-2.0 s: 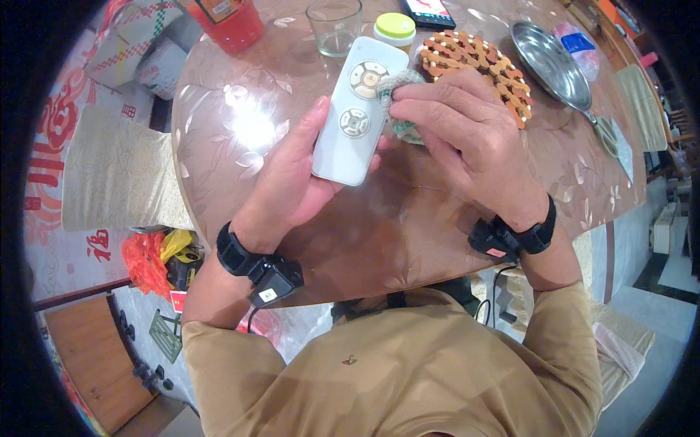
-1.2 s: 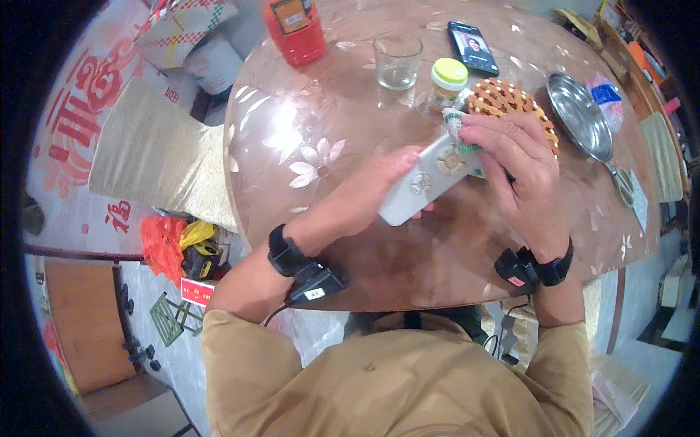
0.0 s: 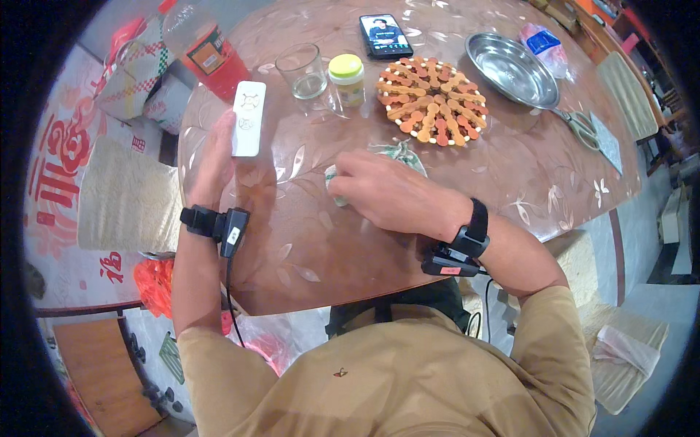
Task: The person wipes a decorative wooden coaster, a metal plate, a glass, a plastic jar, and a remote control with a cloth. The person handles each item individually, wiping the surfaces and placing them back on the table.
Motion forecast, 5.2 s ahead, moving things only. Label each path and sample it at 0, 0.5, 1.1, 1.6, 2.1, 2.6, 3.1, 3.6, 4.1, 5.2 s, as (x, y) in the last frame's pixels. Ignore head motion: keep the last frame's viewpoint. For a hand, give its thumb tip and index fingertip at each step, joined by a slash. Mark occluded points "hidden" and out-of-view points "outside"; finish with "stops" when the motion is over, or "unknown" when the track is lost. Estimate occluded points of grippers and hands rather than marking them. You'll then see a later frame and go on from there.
green and white cloth: (388, 162) (392, 160) (393, 161) (393, 161) (395, 161) (395, 160) (394, 159) (346, 159) (328, 176) (367, 134)
clear drinking glass: (302, 73) (302, 73) (302, 73) (302, 73) (297, 62) (295, 53) stops
plastic toothpick jar with lime lid: (347, 81) (347, 81) (347, 81) (347, 81) (347, 81) (347, 81) (347, 81) (320, 128) (339, 154) (336, 152)
left hand: (230, 111)/(248, 108) (230, 101)/(239, 98) (230, 104)/(230, 97) (307, 95)/(276, 44) (307, 69)/(273, 40) (306, 65)/(266, 24) (361, 90)/(329, 49) (335, 142)/(317, 110) (354, 192)/(352, 143) (352, 179)/(339, 127)
right hand: (357, 199)/(346, 191) (355, 199)/(348, 192) (355, 198)/(348, 192) (353, 199)/(346, 193) (352, 199)/(347, 192) (353, 204)/(343, 192) (359, 203)/(342, 185) (365, 158)/(346, 150) (351, 188)/(336, 175) (369, 138)/(358, 121)

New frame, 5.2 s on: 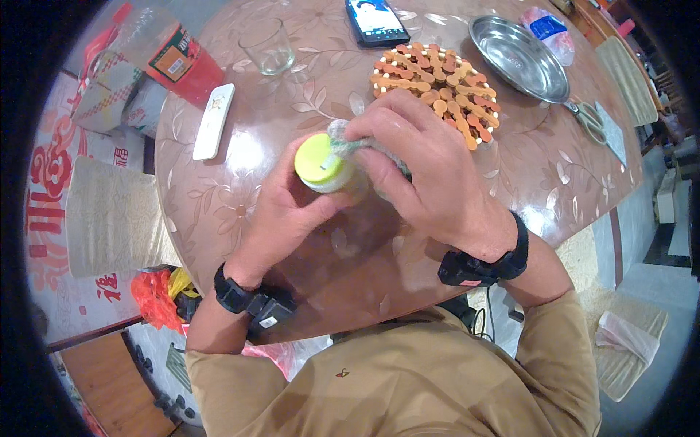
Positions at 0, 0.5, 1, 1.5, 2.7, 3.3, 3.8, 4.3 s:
green and white cloth: (366, 150) (374, 161) (372, 166) (374, 162) (382, 180) (390, 167) (324, 192) (330, 165)
plastic toothpick jar with lime lid: (329, 170) (324, 163) (310, 155) (294, 149) (352, 200) (280, 132) (297, 137) (288, 140)
left hand: (350, 198)/(330, 134) (324, 181)/(318, 126) (278, 158)/(307, 119) (247, 147)/(304, 127) (354, 233)/(351, 162) (273, 159)/(285, 115) (281, 155)/(308, 119) (245, 141)/(301, 115)
right hand: (369, 154)/(355, 135) (358, 168)/(349, 139) (359, 166)/(350, 144) (361, 160)/(351, 135) (368, 171)/(357, 154) (372, 139)/(370, 114) (340, 203)/(333, 188) (347, 188)/(342, 167)

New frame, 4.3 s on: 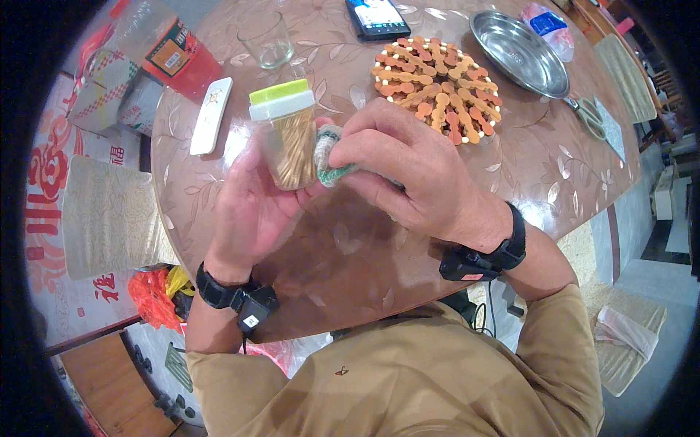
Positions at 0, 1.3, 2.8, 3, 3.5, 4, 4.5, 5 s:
green and white cloth: (332, 158) (376, 161) (392, 168) (392, 165) (399, 174) (382, 187) (379, 182) (378, 188)
plastic toothpick jar with lime lid: (288, 133) (296, 154) (324, 172) (332, 172) (329, 168) (306, 138) (294, 138) (302, 140)
left hand: (243, 135)/(301, 108) (262, 166)/(313, 127) (323, 212)/(333, 143) (330, 214)/(334, 141) (316, 208)/(333, 144) (277, 149)/(308, 115) (263, 144)/(303, 118) (266, 140)/(307, 116)
right hand: (350, 181)/(345, 160) (369, 140)/(359, 119) (375, 129)/(362, 112) (382, 116)/(366, 102) (382, 124)/(361, 119) (358, 165)/(344, 149) (360, 157)/(355, 136) (354, 167)/(346, 147)

